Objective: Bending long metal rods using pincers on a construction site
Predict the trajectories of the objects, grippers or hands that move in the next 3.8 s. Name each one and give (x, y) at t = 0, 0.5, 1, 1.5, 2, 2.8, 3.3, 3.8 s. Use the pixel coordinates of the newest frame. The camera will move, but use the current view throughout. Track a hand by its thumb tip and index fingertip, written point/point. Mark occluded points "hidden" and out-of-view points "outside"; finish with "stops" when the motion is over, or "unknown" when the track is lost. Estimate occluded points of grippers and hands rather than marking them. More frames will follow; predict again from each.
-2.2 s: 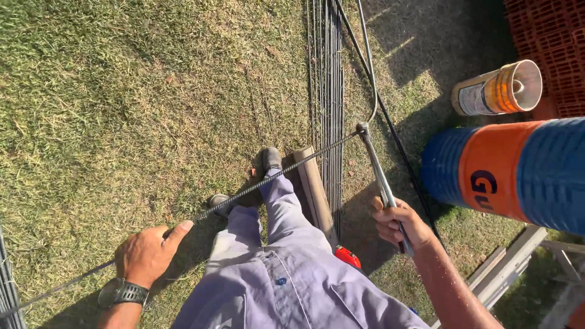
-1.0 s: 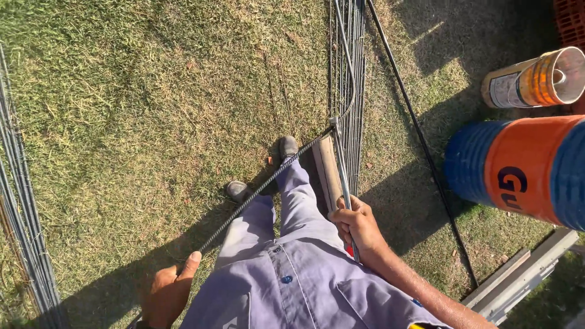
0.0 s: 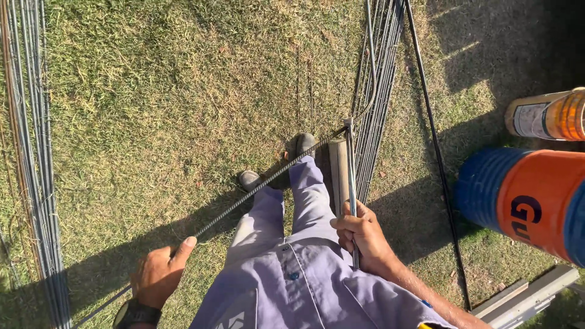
long ribbed steel rod: (315, 146) (334, 148) (307, 144) (313, 131) (343, 123) (274, 142) (249, 133) (347, 143)
long-handled steel pincers: (352, 187) (378, 195) (336, 180) (347, 187) (430, 170) (318, 161) (287, 144) (400, 167)
left hand: (190, 239)/(168, 271) (210, 228)/(192, 257) (205, 248)/(199, 289) (193, 241)/(186, 271) (194, 227)/(178, 254) (183, 281)/(176, 324) (186, 283)/(184, 326) (203, 255)/(192, 280)
right hand: (332, 224)/(348, 219) (357, 211)/(373, 213) (317, 208)/(332, 203) (331, 223)/(344, 212) (417, 208)/(426, 195) (314, 188)/(330, 184) (288, 175)/(298, 169) (388, 215)/(400, 208)

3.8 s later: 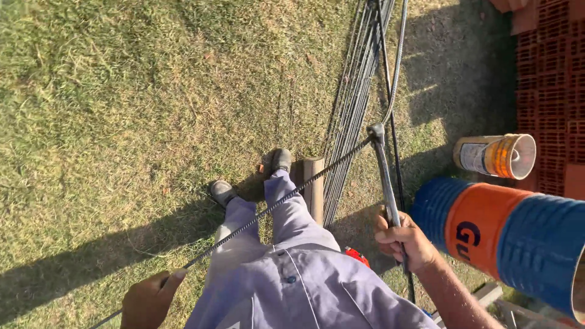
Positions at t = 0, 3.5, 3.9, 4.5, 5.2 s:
long ribbed steel rod: (334, 164) (320, 178) (320, 167) (320, 162) (310, 160)
long-handled steel pincers: (388, 194) (382, 234) (406, 206) (402, 201) (423, 204)
left hand: (182, 271)/(167, 297) (189, 288)/(182, 316) (183, 288)/(166, 322) (189, 304)/outside unknown
right hand: (376, 237)/(386, 231) (371, 259)/(382, 256) (403, 233)/(408, 231) (397, 225)/(404, 223) (421, 237)/(422, 226)

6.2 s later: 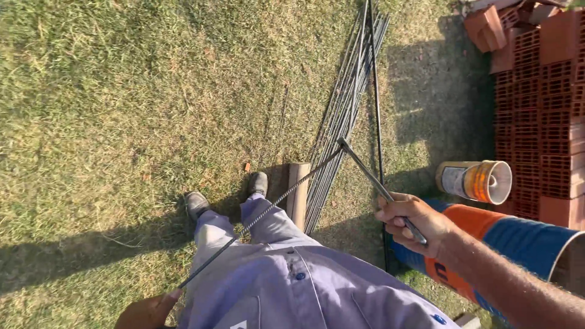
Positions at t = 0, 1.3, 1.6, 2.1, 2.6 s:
long ribbed steel rod: (315, 169) (235, 143) (242, 150) (280, 177) (271, 180)
long-handled steel pincers: (380, 187) (274, 148) (284, 151) (330, 194) (322, 193)
left hand: (177, 283)/(169, 314) (155, 303)/outside (157, 304)/outside (142, 290)/outside (126, 292)/outside
right hand: (378, 216)/(381, 207) (275, 173)/(280, 167) (287, 176)/(294, 171) (330, 216)/(331, 213) (331, 224)/(328, 222)

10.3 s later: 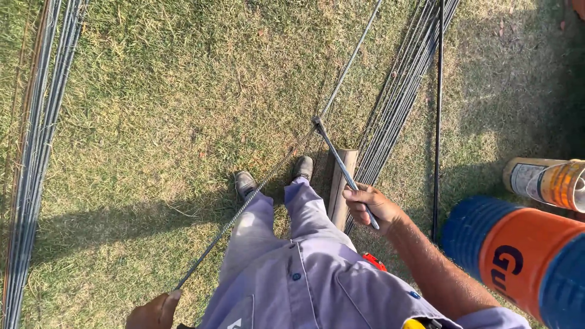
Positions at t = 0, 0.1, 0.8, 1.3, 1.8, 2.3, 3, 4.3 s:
long ribbed steel rod: (294, 149) (294, 149) (285, 144) (260, 144) (280, 150) (265, 147) (221, 149) (246, 151)
long-handled steel pincers: (346, 173) (346, 173) (334, 163) (303, 155) (323, 166) (302, 157) (254, 154) (285, 161)
left hand: (179, 292)/(172, 319) (178, 291)/(177, 314) (175, 293)/(168, 327) (175, 311)/outside (170, 299)/(167, 322) (171, 295)/(168, 324) (167, 307)/outside (157, 319)/outside
right hand: (345, 196)/(358, 198) (345, 196)/(359, 200) (333, 192)/(344, 189) (307, 183)/(319, 183) (323, 195)/(335, 192) (303, 185)/(319, 185) (259, 179)/(265, 179) (291, 181)/(307, 203)

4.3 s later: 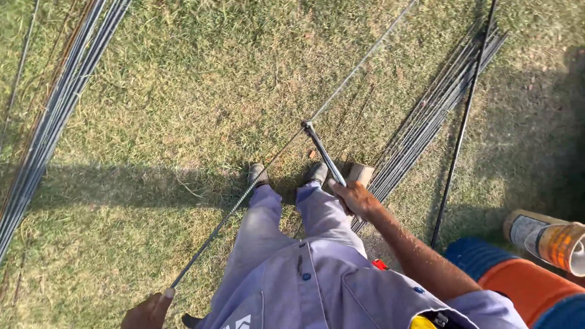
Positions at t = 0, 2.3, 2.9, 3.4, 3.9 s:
long ribbed steel rod: (286, 145) (295, 136) (294, 135) (304, 149) (304, 163)
long-handled steel pincers: (329, 163) (337, 160) (333, 158) (360, 175) (344, 185)
left hand: (170, 289)/(163, 313) (199, 258)/(191, 275) (212, 290)/(216, 302) (193, 283)/(177, 306) (190, 269)/(171, 305)
right hand: (331, 183)/(342, 207) (335, 184)/(337, 184) (326, 183)/(340, 187) (353, 200)/(361, 204) (347, 206)/(339, 194)

